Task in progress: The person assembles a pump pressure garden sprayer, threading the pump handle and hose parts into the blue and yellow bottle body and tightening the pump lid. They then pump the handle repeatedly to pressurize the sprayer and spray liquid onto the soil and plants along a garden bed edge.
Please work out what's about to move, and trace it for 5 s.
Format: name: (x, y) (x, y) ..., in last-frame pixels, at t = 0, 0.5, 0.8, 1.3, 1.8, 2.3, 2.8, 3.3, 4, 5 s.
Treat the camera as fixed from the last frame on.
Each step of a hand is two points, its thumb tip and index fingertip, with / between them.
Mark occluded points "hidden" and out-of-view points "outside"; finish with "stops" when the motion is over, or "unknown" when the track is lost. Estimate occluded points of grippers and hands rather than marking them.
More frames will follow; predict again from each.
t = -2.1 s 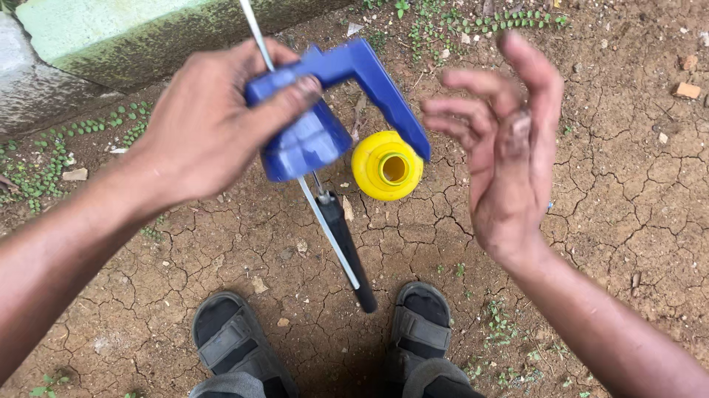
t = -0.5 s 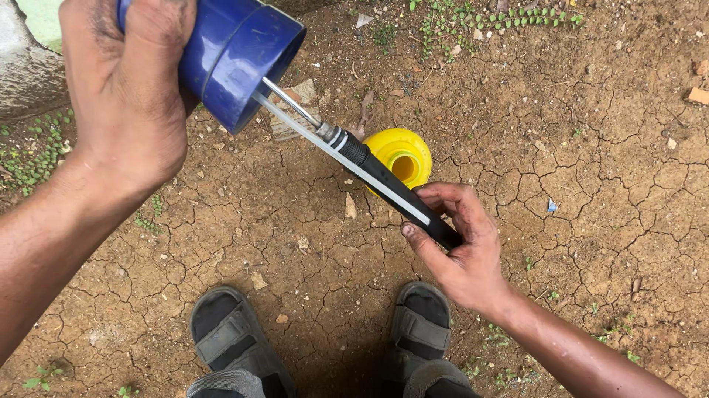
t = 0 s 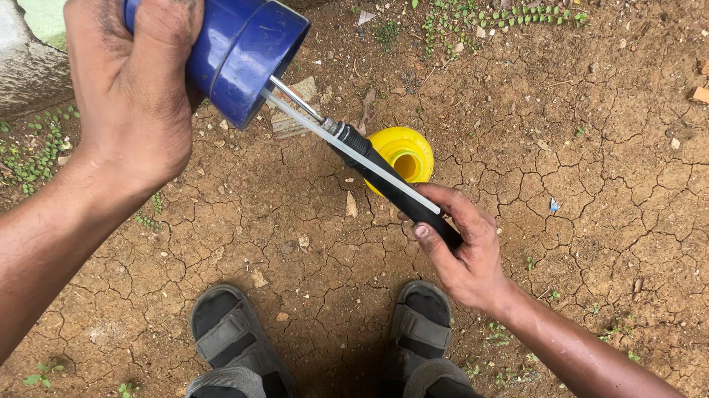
blue sprayer pump head: (233, 46) (242, 47) (246, 47) (251, 54) (264, 68) (270, 82) (273, 83) (246, 59) (266, 73) (266, 110)
black pump cylinder tube: (399, 188) (393, 186) (391, 181) (396, 176) (404, 174) (405, 178) (407, 179) (400, 193) (377, 205) (372, 199)
left hand: outside/(173, 55) (198, 7)/(194, 59) (191, 17)/(201, 45) (205, 8)/(214, 36) (223, 36)/(219, 45) (224, 76)/(225, 50) (227, 72)/(225, 44) (188, 43)/(199, 72) (228, 17)/(245, 72) (211, 80)/(256, 57)
right hand: (416, 226)/(415, 191) (414, 220)/(410, 190) (412, 220)/(408, 189) (417, 222)/(413, 189) (423, 215)/(423, 183) (422, 213)/(428, 183) (426, 213)/(429, 182) (434, 232)/(433, 196) (409, 255)/(389, 200) (408, 251)/(427, 208)

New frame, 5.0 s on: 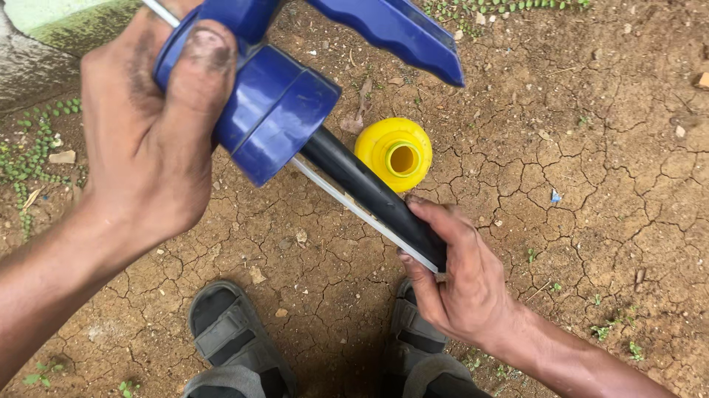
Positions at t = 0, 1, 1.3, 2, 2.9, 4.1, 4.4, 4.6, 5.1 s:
blue sprayer pump head: (257, 102) (259, 107) (275, 113) (314, 134) (343, 157) (369, 198) (368, 222) (371, 225) (366, 244)
black pump cylinder tube: (371, 193) (359, 196) (369, 204) (382, 216) (394, 226) (404, 255) (375, 288) (382, 295) (397, 271)
left hand: (196, 70)/(246, 46) (228, 64)/(243, 96) (252, 70)/(256, 94) (306, 98)/(301, 89) (346, 131)/(332, 115) (387, 234)/(355, 126) (386, 264)/(365, 164) (386, 271)/(368, 175) (358, 236)/(389, 214)
right hand: (409, 246)/(427, 201) (406, 271)/(409, 202) (404, 253)/(392, 205) (399, 227)/(376, 225) (406, 224)/(386, 247) (449, 208)/(403, 188) (467, 237)/(459, 181) (449, 234)/(446, 199) (446, 255)/(450, 237)

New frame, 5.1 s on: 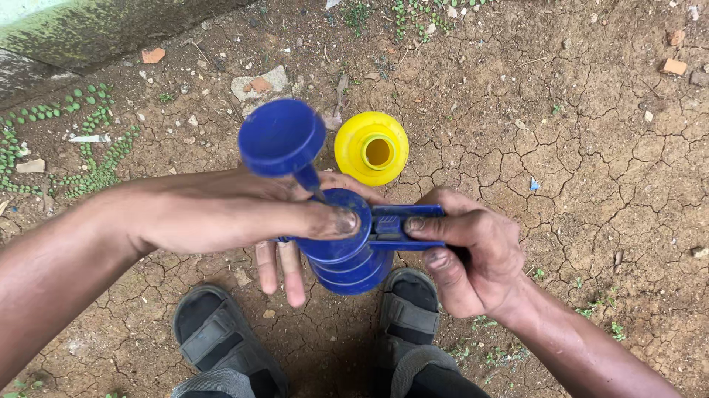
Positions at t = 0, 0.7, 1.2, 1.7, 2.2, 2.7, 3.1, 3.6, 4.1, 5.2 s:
blue sprayer pump head: (345, 238) (326, 186) (291, 139) (305, 143) (317, 140) (311, 128) (307, 119) (297, 138) (311, 149) (304, 155)
black pump cylinder tube: (376, 262) (394, 231) (387, 191) (396, 207) (401, 197) (393, 191) (397, 182) (391, 212) (393, 206) (383, 215)
left hand: (333, 229)/(368, 207) (308, 161)/(339, 171) (245, 71)/(323, 103) (260, 72)/(341, 102) (270, 75)/(338, 97) (260, 56)/(335, 86) (256, 44)/(336, 81) (243, 69)/(337, 103) (269, 80)/(342, 114) (272, 92)/(331, 128)
right hand: (424, 244)/(427, 227) (505, 171)/(508, 133) (405, 209)/(412, 196) (410, 208)/(407, 227) (423, 197)/(416, 205) (400, 210)/(404, 195) (413, 204)/(408, 186) (413, 211)/(389, 226) (408, 207)/(387, 204) (367, 210)/(358, 228)

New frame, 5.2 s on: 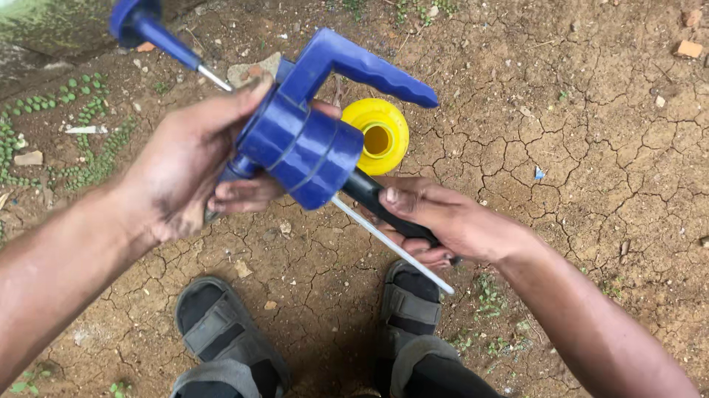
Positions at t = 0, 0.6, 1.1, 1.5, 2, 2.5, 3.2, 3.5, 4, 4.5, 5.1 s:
blue sprayer pump head: (299, 144) (311, 149) (328, 160) (333, 178) (332, 207) (350, 188) (343, 198) (344, 209) (349, 216) (369, 217) (349, 204)
black pump cylinder tube: (382, 206) (369, 199) (387, 208) (382, 239) (344, 288) (348, 267) (346, 278) (349, 290) hidden hidden hidden
left hand: (264, 78)/(327, 116) (271, 116)/(299, 95) (330, 186)/(323, 105) (345, 214)/(327, 125) (367, 238)/(321, 186) (346, 200)/(287, 110) (344, 261)/(372, 142) (351, 257)/(367, 154) (349, 274)/(379, 176) (360, 281)/(396, 193) (325, 215)/(300, 105)
right hand: (365, 200)/(357, 219) (380, 205)/(377, 201) (377, 219)/(364, 194) (392, 212)/(376, 186) (398, 206)/(396, 159) (419, 193)/(423, 163) (419, 191)/(418, 161) (416, 196)/(415, 174) (424, 218)/(435, 193) (433, 231)/(444, 201) (409, 223)/(420, 193)

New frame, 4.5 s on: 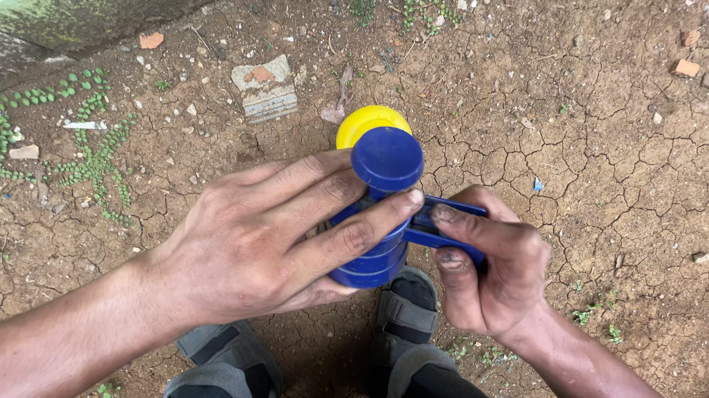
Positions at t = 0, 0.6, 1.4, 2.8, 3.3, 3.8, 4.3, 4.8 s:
blue sprayer pump head: (374, 227) (356, 213) (358, 224) (346, 186) (283, 89) (306, 84) (298, 103) (290, 89)
black pump cylinder tube: hidden hidden hidden (355, 287) (353, 178) (364, 192) (359, 209) (345, 166)
left hand: (363, 290)/(405, 205) (331, 224)/(312, 114) (335, 238)/(344, 117) (351, 238)/(365, 128) (314, 135)/(269, 33) (321, 128)/(287, 27) (319, 149)/(289, 40) (309, 134)/(274, 21)
right hand: (437, 242)/(450, 213) (414, 233)/(426, 205) (415, 243)/(431, 214) (479, 166)/(470, 88) (383, 217)/(376, 217) (393, 190)/(370, 233) (377, 191)/(344, 235) (369, 194)/(368, 185)

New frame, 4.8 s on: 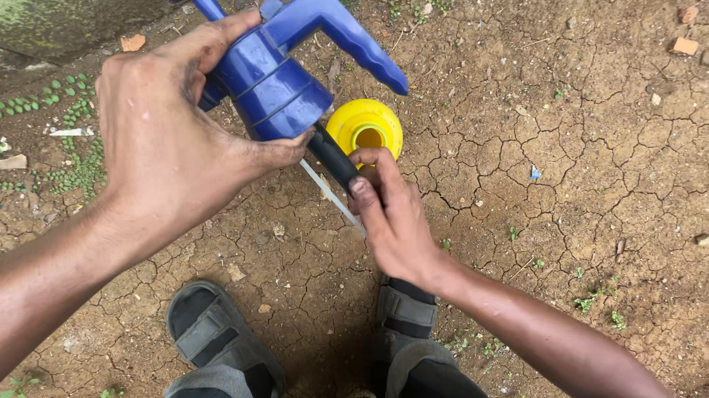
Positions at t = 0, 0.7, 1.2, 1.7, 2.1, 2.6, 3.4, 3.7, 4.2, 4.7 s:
blue sprayer pump head: (271, 86) (284, 91) (301, 96) (300, 102) (296, 89) (290, 109) (292, 126) (287, 120) (312, 141) (315, 130)
black pump cylinder tube: (336, 163) (352, 179) (352, 187) (371, 204) (367, 183) (352, 211) (346, 199) (353, 191) (367, 235) (364, 218)
left hand: (295, 131)/(250, 16) (313, 134)/(267, 13) (324, 139)/(285, 23) (319, 150)/(278, 29) (317, 129)/(268, 34) (307, 146)/(264, 30) (325, 167)/(259, 66) (321, 161)/(255, 61) (342, 192)/(292, 77) (348, 189)/(297, 79)
right hand: (361, 190)/(360, 181) (373, 176)/(351, 185) (378, 180)/(364, 232) (376, 172)/(337, 207) (378, 188)/(360, 187) (369, 177)/(326, 207) (363, 180)/(337, 207) (353, 195)/(343, 186) (368, 187)/(336, 253) (374, 172)/(340, 207)

